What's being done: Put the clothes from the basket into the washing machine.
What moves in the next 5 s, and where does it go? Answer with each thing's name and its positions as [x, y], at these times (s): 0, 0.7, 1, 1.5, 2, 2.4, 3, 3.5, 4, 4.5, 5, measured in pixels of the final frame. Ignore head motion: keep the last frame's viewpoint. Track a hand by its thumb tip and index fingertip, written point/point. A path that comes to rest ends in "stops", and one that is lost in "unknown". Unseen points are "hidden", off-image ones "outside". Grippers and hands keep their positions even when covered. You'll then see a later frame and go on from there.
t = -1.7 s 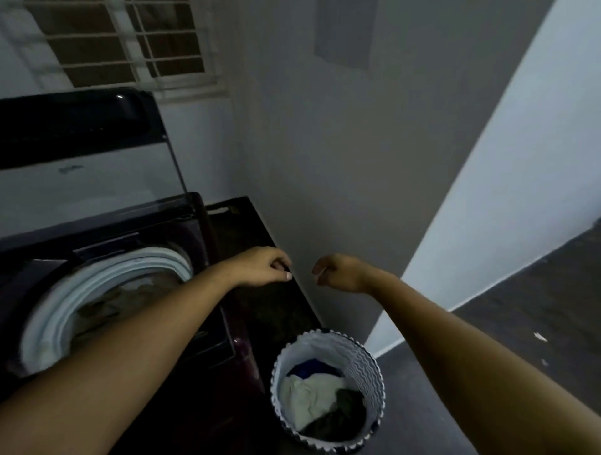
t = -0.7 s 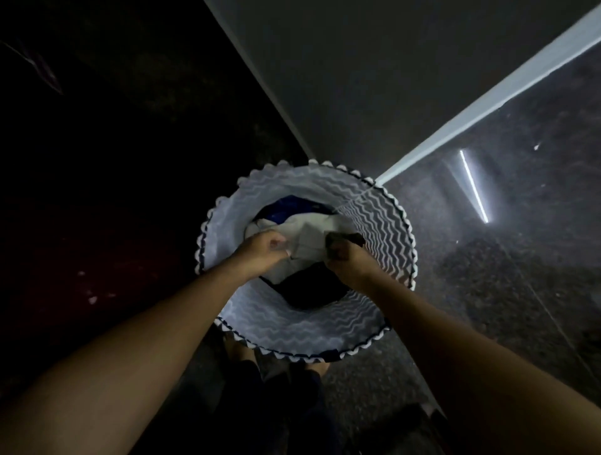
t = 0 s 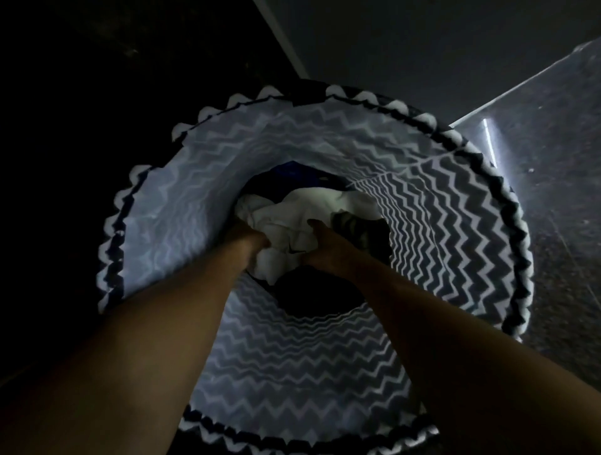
cream-white towel: [286, 230] [346, 228] hidden hidden hidden hidden hidden hidden hidden hidden hidden
left hand: [273, 242]/[250, 230] [334, 280]/[360, 253] unknown
right hand: [297, 257]/[311, 223] [305, 283]/[313, 240] unknown

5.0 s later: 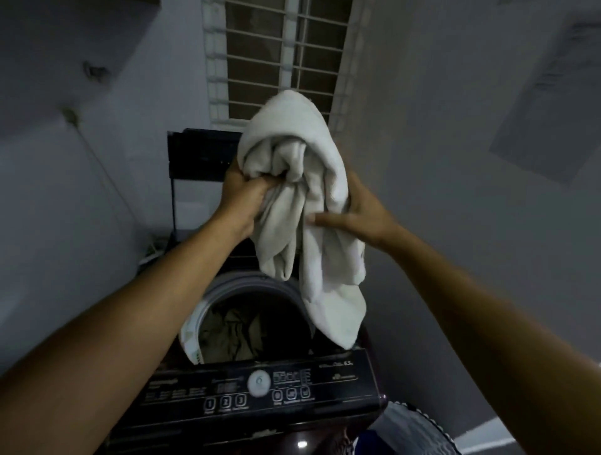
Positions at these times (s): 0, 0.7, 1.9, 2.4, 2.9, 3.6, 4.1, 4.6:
cream-white towel: [302, 206] [247, 282] [270, 332] [266, 353] [262, 351] [279, 337] stops
left hand: [287, 174]/[273, 158] [233, 270]/[222, 251] [242, 344]/[246, 324] [234, 370]/[240, 332] [231, 361]/[234, 340] [265, 313]/[264, 314] [404, 297]/[401, 290] [483, 379]/[478, 372]
right hand: [308, 215]/[321, 168] [300, 289]/[295, 287] [284, 354]/[285, 347] unknown

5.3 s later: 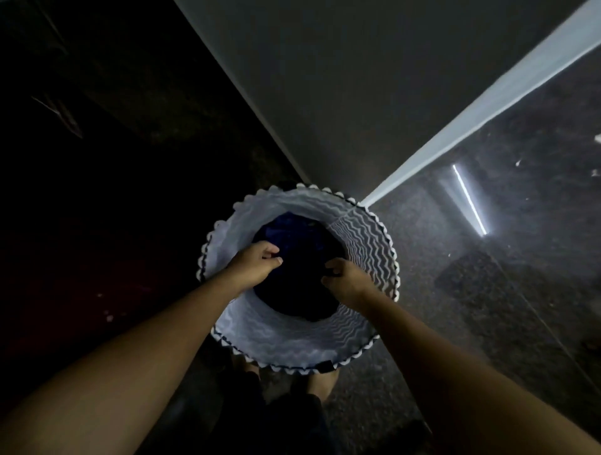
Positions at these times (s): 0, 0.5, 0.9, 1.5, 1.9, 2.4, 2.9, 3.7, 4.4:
blue satin garment: [296, 246] [294, 239] [300, 257] [315, 270] [323, 265] [524, 260] hidden hidden hidden
left hand: [281, 259]/[280, 251] [291, 244]/[271, 226] [281, 269]/[279, 266] [309, 292]/[309, 282] [267, 303]/[282, 257] unknown
right hand: [321, 280]/[325, 267] [304, 262]/[319, 248] [298, 291]/[303, 287] [331, 276]/[325, 269] [333, 269]/[329, 255] unknown

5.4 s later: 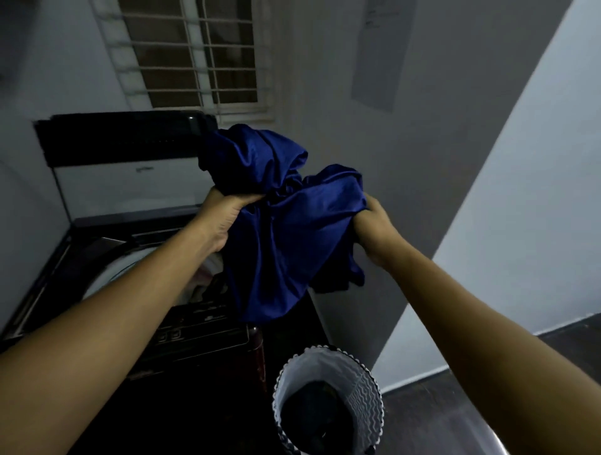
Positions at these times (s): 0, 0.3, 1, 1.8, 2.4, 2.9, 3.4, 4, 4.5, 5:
blue satin garment: [282, 220] [202, 192] [140, 262] [167, 295] [170, 296] [172, 296] [162, 289] stops
left hand: [271, 193]/[257, 171] [173, 160]/[161, 145] [108, 243]/[110, 231] [144, 323]/[150, 289] unknown
right hand: [351, 215]/[333, 206] [255, 181]/[244, 167] [164, 245]/[173, 233] [151, 307]/[170, 274] unknown

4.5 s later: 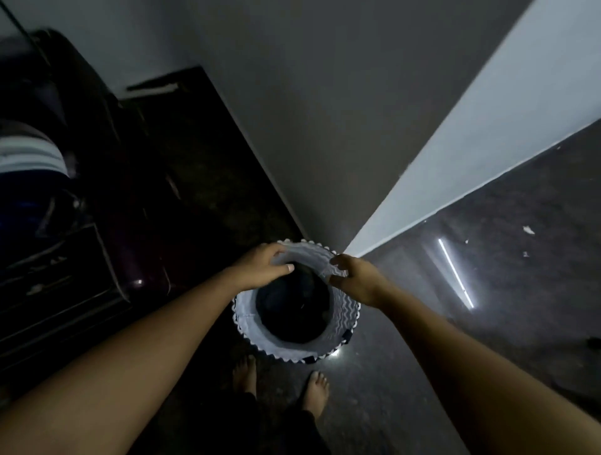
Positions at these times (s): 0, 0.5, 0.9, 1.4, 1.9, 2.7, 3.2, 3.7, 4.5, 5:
dark striped pants: [293, 305] [293, 305] [291, 300] [288, 301] [285, 312] [303, 285] [352, 293] [422, 131] [396, 183] hidden
left hand: [292, 268]/[287, 252] [285, 288]/[277, 278] [281, 286]/[275, 283] [273, 284]/[270, 289] [265, 282]/[265, 293] [278, 269]/[282, 266] [379, 242]/[366, 181] unknown
right hand: [329, 280]/[333, 264] [300, 301]/[307, 289] [291, 293]/[300, 279] [293, 320]/[297, 314] [270, 325]/[279, 319] [326, 270]/[327, 266] [364, 198]/[347, 147] [489, 40]/[463, 12] outside unknown

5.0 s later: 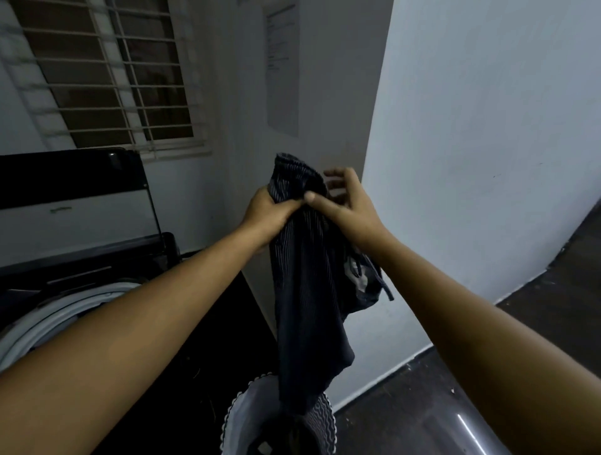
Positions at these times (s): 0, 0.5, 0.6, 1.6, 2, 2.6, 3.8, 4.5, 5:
dark striped pants: [312, 277] [295, 279] [292, 286] [210, 222] [66, 202] [2, 233] [44, 332] [57, 342] [67, 339]
left hand: [309, 195]/[306, 186] [272, 221]/[267, 208] [272, 227]/[272, 218] [169, 128]/[184, 130] outside outside [45, 313]/[49, 307] [53, 331]/[61, 323] [52, 342]/[58, 308]
right hand: [310, 197]/[323, 177] [357, 225]/[347, 222] [355, 220]/[341, 218] [212, 275]/[224, 235] [147, 196]/[139, 204] [16, 183]/[6, 200] [29, 345]/[32, 348] [68, 340]/[66, 341] [82, 342]/[91, 318]

